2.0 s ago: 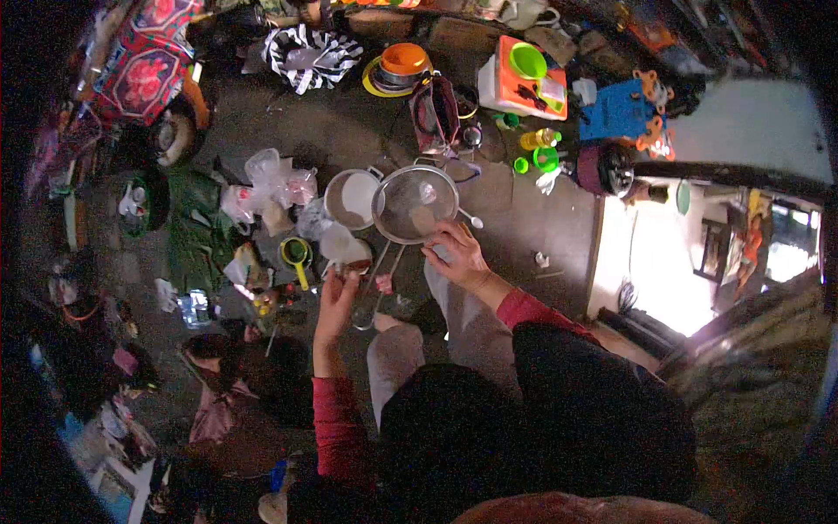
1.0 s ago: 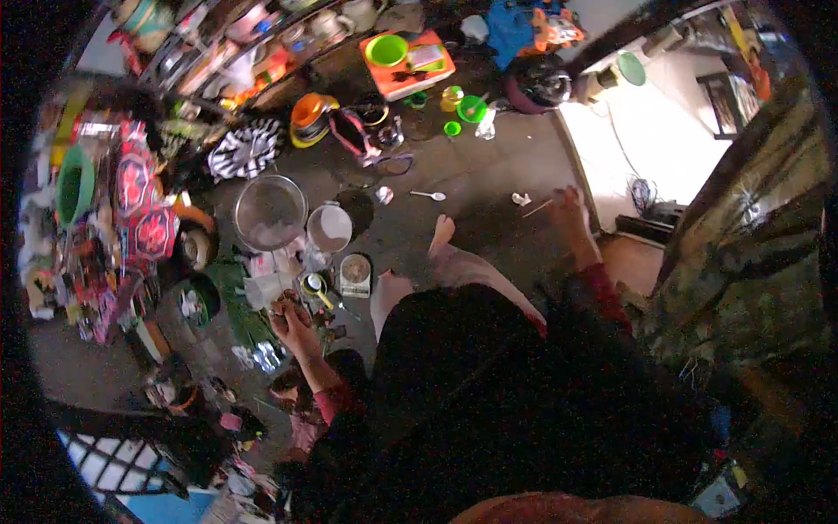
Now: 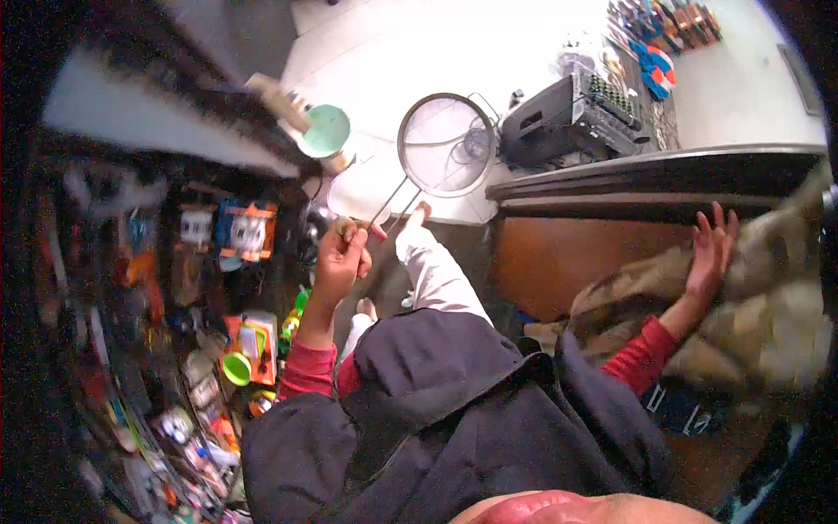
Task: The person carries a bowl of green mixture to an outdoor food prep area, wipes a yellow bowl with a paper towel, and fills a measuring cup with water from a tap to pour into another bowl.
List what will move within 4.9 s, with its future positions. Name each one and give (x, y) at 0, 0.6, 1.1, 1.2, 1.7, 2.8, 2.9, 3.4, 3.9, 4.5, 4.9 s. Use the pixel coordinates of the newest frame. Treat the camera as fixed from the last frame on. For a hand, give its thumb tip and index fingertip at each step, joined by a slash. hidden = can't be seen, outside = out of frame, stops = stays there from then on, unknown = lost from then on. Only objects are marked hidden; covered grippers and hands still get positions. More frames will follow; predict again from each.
metal mesh strainer: (446, 145) outside outside outside outside outside outside outside outside (444, 3) (323, 268)
clear plastic measuring cup: (351, 199) outside outside outside outside outside outside outside outside (492, 22) (403, 257)
beige patterned curtain: (733, 295) hidden hidden hidden hidden hidden hidden hidden (535, 445) stops
left hand: (362, 229)/(353, 238) outside outside outside outside outside outside outside outside (481, 6)/(490, 13) (408, 213)/(405, 228)
right hand: (727, 231)/(731, 212) outside outside outside outside outside outside outside outside outside/(566, 0) (549, 137)/(552, 173)

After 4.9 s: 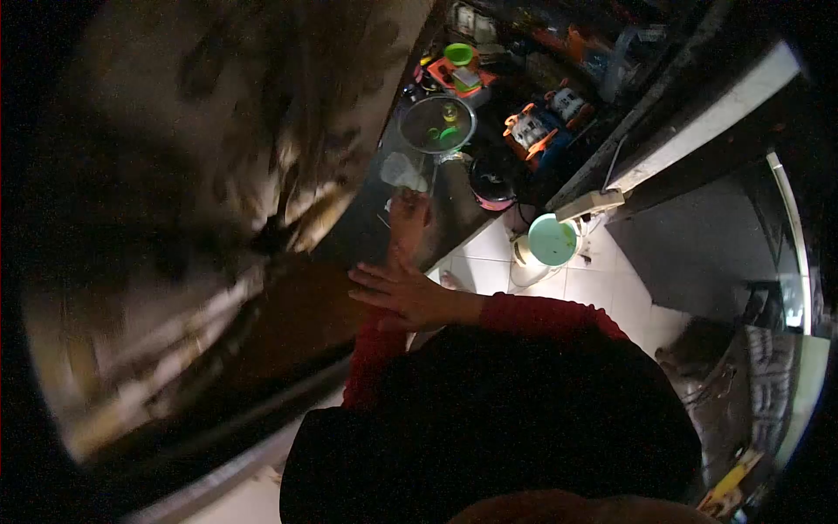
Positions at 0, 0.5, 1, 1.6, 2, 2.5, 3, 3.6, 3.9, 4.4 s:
metal mesh strainer: (437, 124) (317, 19) (282, 32) (341, 27) (353, 39) stops
clear plastic measuring cup: (403, 172) (285, 49) (263, 53) (326, 41) (340, 50) (337, 49) (334, 48) (335, 47) stops
stack of metal and orange bowls: hidden (419, 47) (419, 47) (419, 47) (417, 48) (422, 49) (388, 54) stops
beige patterned curtain: (223, 170) (126, 236) hidden hidden hidden hidden hidden hidden hidden hidden
left hand: (424, 199)/(418, 191) (295, 78)/(291, 77) (269, 56)/(266, 57) (330, 43)/(327, 45) (346, 51)/(343, 53) stops
right hand: (383, 318)/(358, 286) (223, 80)/(214, 82) (359, 33)/(360, 35) (387, 44)/(387, 49) (405, 52)/(404, 57) (411, 55)/(415, 57) (385, 64)/(391, 64) (389, 71)/(391, 71) (402, 56)/(405, 57) (393, 49)/(395, 47)

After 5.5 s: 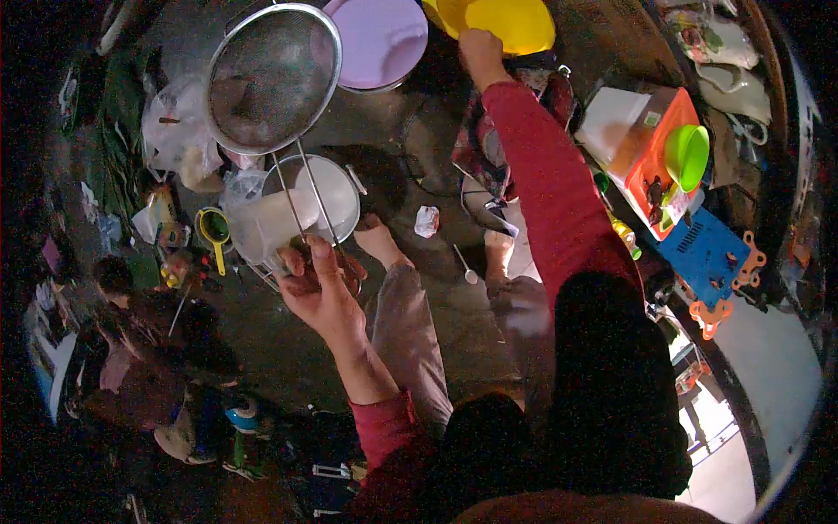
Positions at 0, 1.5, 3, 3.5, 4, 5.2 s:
metal mesh strainer: (274, 79) (229, 508) (253, 442) (244, 440) (263, 501) outside
clear plastic measuring cup: (268, 225) outside (275, 465) (264, 462) (292, 520) outside
large yellow plastic bowl: (491, 18) outside (264, 426) (256, 422) (253, 487) outside
white paper towel: hidden (126, 441) (115, 251) (131, 229) (127, 388) outside
left hand: (317, 238)/(304, 263) outside (278, 460)/(283, 460) (268, 457)/(272, 456) (288, 514)/(293, 512) outside
right hand: (464, 42)/(466, 41) outside (105, 266)/(103, 255) (141, 237)/(139, 229) (128, 394)/(126, 381) outside

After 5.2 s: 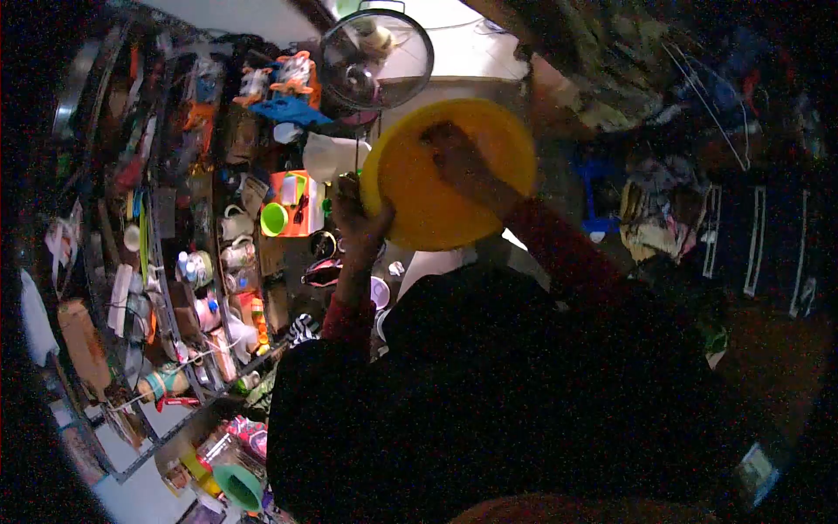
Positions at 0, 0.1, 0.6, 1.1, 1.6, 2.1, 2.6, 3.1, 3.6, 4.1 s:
metal mesh strainer: (376, 59) (320, 61) (264, 2) outside outside hidden hidden hidden hidden hidden
clear plastic measuring cup: (333, 157) (290, 152) (245, 64) outside outside hidden hidden hidden hidden hidden
large yellow plastic bowl: (449, 174) (393, 157) (317, 47) outside outside outside hidden hidden hidden hidden
white paper towel: (452, 135) (349, 159) outside hidden outside hidden hidden hidden hidden hidden
beige patterned curtain: (609, 65) (609, 65) outside hidden hidden hidden hidden hidden hidden hidden
left hand: (392, 199)/(357, 179) (347, 183)/(314, 168) (291, 72)/(270, 76) outside outside unknown
right hand: (442, 166)/(437, 157) (388, 145)/(384, 136) outside unknown

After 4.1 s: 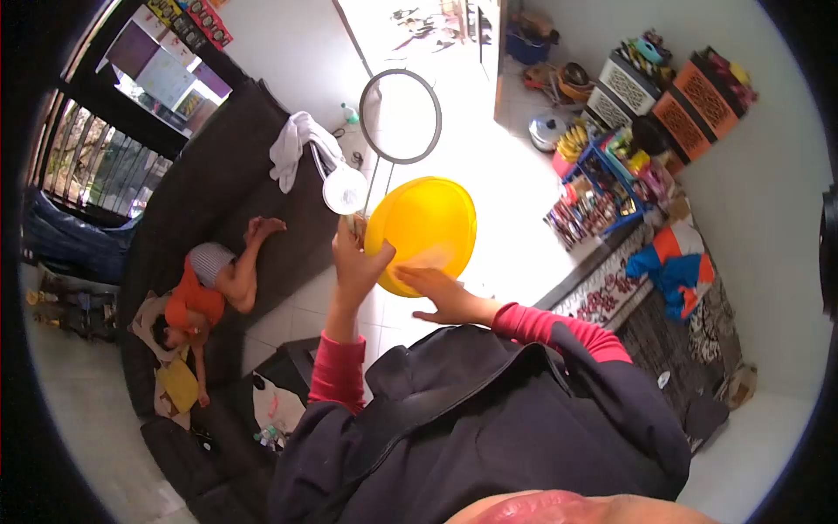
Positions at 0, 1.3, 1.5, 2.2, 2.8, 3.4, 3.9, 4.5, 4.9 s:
metal mesh strainer: (401, 117) outside outside outside outside outside outside (211, 15) (197, 37)
clear plastic measuring cup: (344, 190) hidden hidden hidden outside outside outside (231, 8) (216, 29)
large yellow plastic bowl: (422, 236) outside outside outside outside outside outside (236, 10) (221, 30)
white paper towel: (429, 262) outside outside outside outside outside (272, 1) (233, 21) (233, 26)
left hand: (392, 239)/(371, 223) outside outside outside outside outside outside (241, 8)/(239, 7) (225, 29)/(223, 26)
right hand: (418, 310)/(403, 272) outside outside outside outside outside (272, 2)/(269, 3) (239, 19)/(236, 20) (228, 27)/(229, 30)

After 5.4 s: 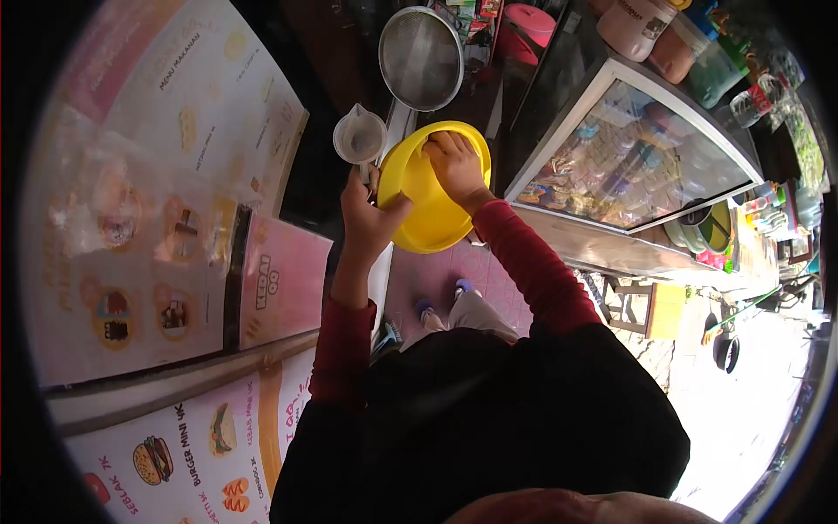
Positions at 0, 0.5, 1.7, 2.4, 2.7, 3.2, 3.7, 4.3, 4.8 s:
metal mesh strainer: (422, 59) outside outside outside outside outside (694, 36) (691, 89) (656, 70)
clear plastic measuring cup: (359, 136) (393, 21) outside outside outside outside (667, 12) (688, 71) (675, 77)
large yellow plastic bowl: (433, 186) (447, 25) outside outside outside outside (659, 29) (639, 66) (628, 77)
white paper towel: (437, 144) (449, 92) (540, 8) outside outside outside (640, 43) (586, 57) (573, 74)
left hand: (405, 195)/(383, 176) (423, 57)/(405, 36) outside outside outside outside (653, 13)/(659, 11) (678, 63)/(679, 63) (669, 67)/(672, 68)
right hand: (436, 160)/(431, 150) (445, 77)/(435, 78) (538, 6)/(538, 10) outside outside outside (653, 44)/(650, 57) (596, 69)/(592, 73) (579, 80)/(570, 82)

